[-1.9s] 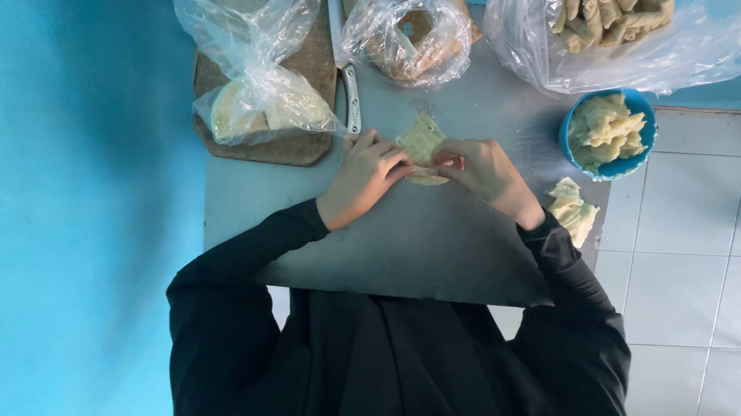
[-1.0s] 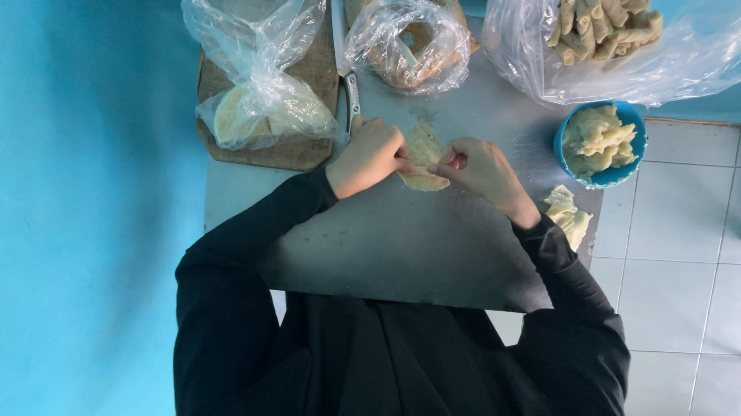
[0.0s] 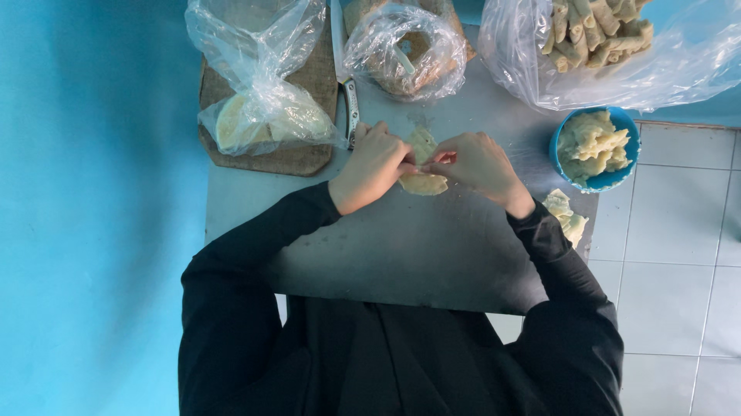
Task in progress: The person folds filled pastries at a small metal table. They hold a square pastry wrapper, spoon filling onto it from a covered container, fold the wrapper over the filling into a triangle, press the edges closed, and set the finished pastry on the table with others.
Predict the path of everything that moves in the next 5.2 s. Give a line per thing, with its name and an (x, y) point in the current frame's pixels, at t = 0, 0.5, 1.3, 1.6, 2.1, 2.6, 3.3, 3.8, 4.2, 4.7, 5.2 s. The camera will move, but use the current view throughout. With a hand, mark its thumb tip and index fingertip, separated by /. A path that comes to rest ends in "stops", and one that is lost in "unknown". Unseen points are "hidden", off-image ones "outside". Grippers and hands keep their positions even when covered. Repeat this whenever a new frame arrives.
thin pale yellow pastry wrapper: (421, 161) (421, 152) (417, 149) (420, 151) (425, 145) (491, 111) (576, 14) hidden hidden hidden hidden
small translucent plastic spoon: (403, 59) (403, 59) (403, 59) (403, 59) (403, 59) hidden hidden hidden hidden (421, 36) (437, 35)
left hand: (414, 171)/(410, 166) (413, 161)/(411, 160) (411, 163)/(407, 153) (402, 171)/(406, 145) (381, 188)/(391, 175) (372, 184)/(384, 169) (376, 183)/(388, 169) (390, 177)/(411, 162) (401, 172)/(415, 162) (407, 170)/(419, 160) (409, 173)/(417, 164)
right hand: (423, 169)/(430, 164) (428, 172)/(427, 160) (424, 160)/(423, 151) (428, 173)/(418, 153) (419, 154)/(420, 138) (488, 112)/(488, 97) (570, 43)/(578, 25) (418, 85)/(430, 58) (424, 53)/(423, 37) (428, 44)/(425, 27) (449, 41)/(444, 30)

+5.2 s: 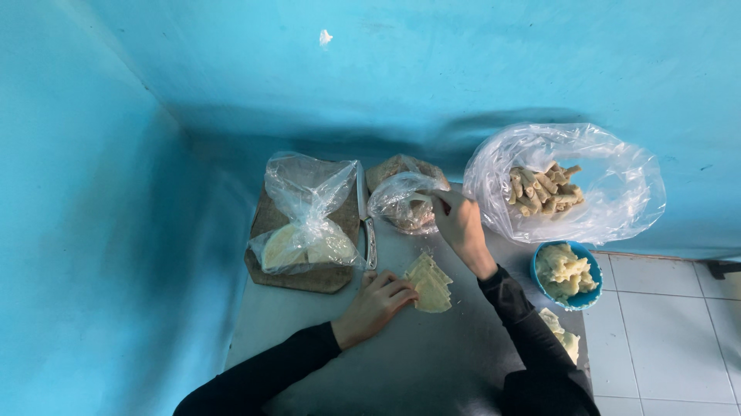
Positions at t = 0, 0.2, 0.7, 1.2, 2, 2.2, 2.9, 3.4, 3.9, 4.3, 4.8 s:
thin pale yellow pastry wrapper: (430, 288) (430, 288) (430, 288) (430, 288) (447, 293) (449, 294) (448, 298) (446, 297) stops
small translucent plastic spoon: (426, 195) (430, 198) (424, 196) (441, 188) (450, 234) (456, 277) (441, 278) (438, 279) (447, 276) (448, 287) (428, 192)
left hand: (407, 305)/(414, 297) (404, 304)/(413, 297) (407, 296)/(413, 289) (408, 290)/(409, 282) (410, 282)/(406, 275) (411, 280)/(405, 272) (410, 275)/(403, 271) (408, 280)/(403, 274) (404, 281)/(403, 271) (405, 286)/(405, 275) (409, 292)/(413, 274)
right hand: (435, 199)/(431, 191) (445, 198)/(443, 192) (436, 197)/(434, 191) (457, 192)/(452, 185) (478, 238)/(471, 233) (479, 277)/(474, 269) (464, 294)/(460, 281) (464, 297)/(459, 285) (470, 290)/(466, 279) (477, 292)/(469, 283) (442, 192)/(438, 181)

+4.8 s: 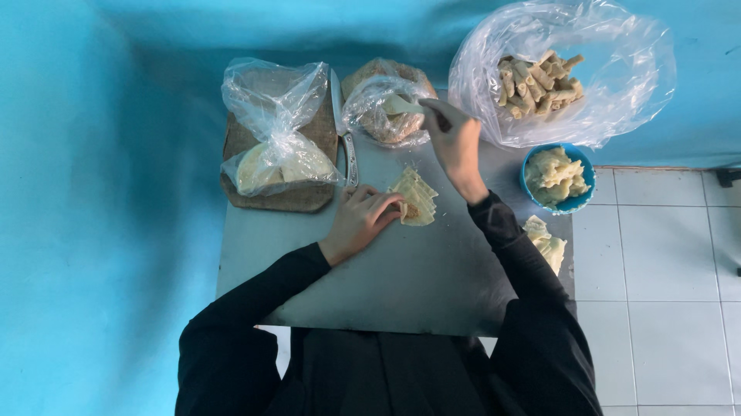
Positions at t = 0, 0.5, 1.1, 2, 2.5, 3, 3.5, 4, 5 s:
thin pale yellow pastry wrapper: (415, 202) (415, 210) (411, 218) (410, 219) (410, 218) (411, 213) (411, 212) stops
small translucent plastic spoon: (410, 107) (391, 126) stops
left hand: (398, 217)/(401, 199) (398, 225)/(404, 215) (383, 238)/(402, 223) (380, 239)/(401, 225) (391, 244)/(399, 227) (398, 230)/(398, 223) (399, 225)/(400, 211) (392, 230)/(401, 220) (401, 218)/(393, 213)
right hand: (427, 108)/(423, 96) (438, 235)/(434, 222) (438, 242)/(421, 221) (423, 244)/(410, 228) (428, 249)/(412, 236) (419, 229)/(424, 216) (417, 227)/(423, 216) (428, 235)/(416, 220) (417, 217)/(421, 206)

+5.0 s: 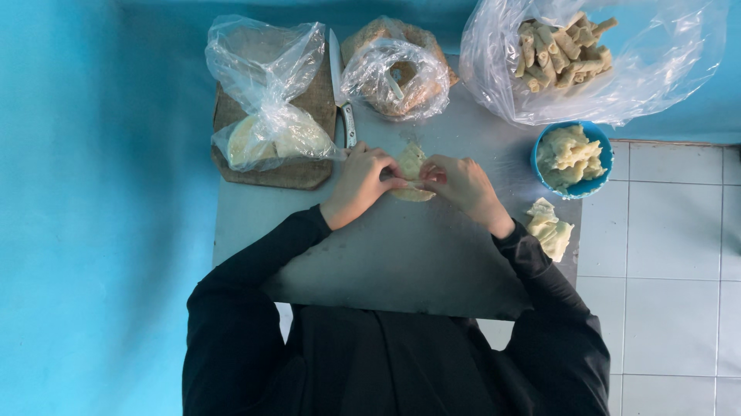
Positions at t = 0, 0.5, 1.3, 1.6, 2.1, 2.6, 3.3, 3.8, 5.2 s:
thin pale yellow pastry wrapper: (413, 174) (413, 181) (413, 172) (416, 171) (417, 167) (417, 165) (417, 159) (427, 158) (580, 41)
left hand: (404, 186)/(396, 181) (400, 196)/(397, 186) (404, 177)/(399, 172) (404, 177)/(400, 173) (408, 174)/(400, 172) (409, 172)/(409, 169) (409, 165)/(413, 155) (393, 201)/(393, 181) (395, 205)/(406, 194)
right hand: (420, 185)/(425, 173) (424, 201)/(427, 190) (423, 185)/(425, 178) (421, 188)/(427, 177) (426, 177)/(438, 175) (422, 186)/(422, 171) (426, 175)/(421, 163) (427, 173)/(420, 151) (581, 54)/(595, 44)

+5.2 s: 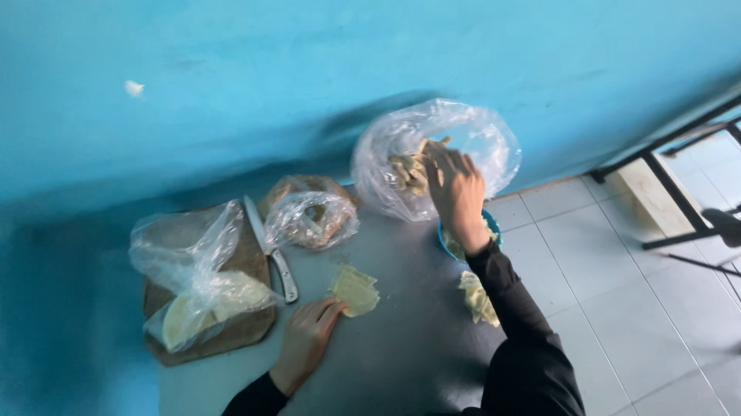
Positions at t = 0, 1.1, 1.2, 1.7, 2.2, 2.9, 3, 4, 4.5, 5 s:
thin pale yellow pastry wrapper: (354, 294) (354, 294) (354, 294) (354, 294) (354, 294) (334, 285) stops
small translucent plastic spoon: hidden (321, 216) (324, 218) (338, 204) (337, 198) (374, 261) (372, 261) (361, 280) (342, 212) (300, 223)
left hand: (337, 318)/(343, 303) (348, 312)/(354, 298) (349, 310)/(355, 297) (352, 306)/(351, 298) (349, 297)/(347, 289) (338, 286)/(332, 280) (336, 283)/(330, 277) (335, 286)/(330, 280) (337, 292)/(336, 283) (340, 296)/(340, 287)
right hand: (428, 161)/(434, 153) (341, 216)/(337, 211) (343, 215)/(339, 211) (363, 200)/(359, 195) (360, 192)/(356, 188) (401, 253)/(396, 248) (401, 258)/(395, 251) (408, 286)/(392, 277) (381, 222)/(374, 212) (366, 256)/(360, 248)

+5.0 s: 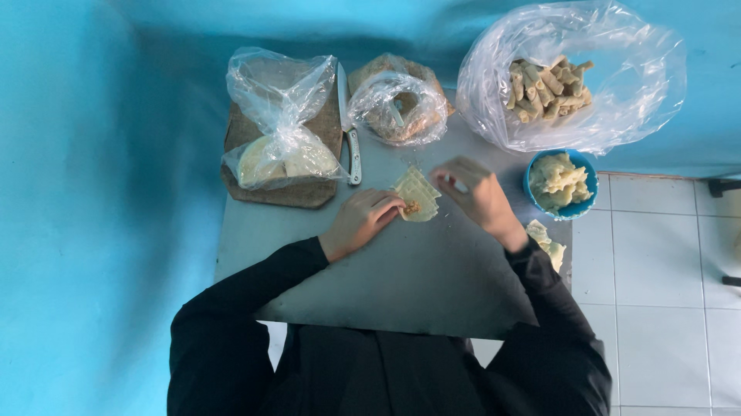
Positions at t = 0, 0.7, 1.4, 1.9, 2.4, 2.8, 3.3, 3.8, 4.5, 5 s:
left hand: (396, 214)/(399, 205) (388, 229)/(403, 219) (382, 230)/(399, 218) (384, 236)/(396, 223) (400, 235)/(396, 222) (401, 221)/(398, 215) (394, 231)/(394, 220) (397, 223)/(393, 215) (397, 214)/(394, 206) (394, 216)/(400, 204)
right hand: (438, 184)/(435, 173) (438, 229)/(423, 215) (422, 234)/(409, 219) (429, 243)/(408, 230) (416, 222)/(417, 212) (422, 224)/(416, 214) (418, 229)/(416, 219) (417, 219)/(422, 211) (416, 209)/(414, 202) (413, 215)/(416, 203)

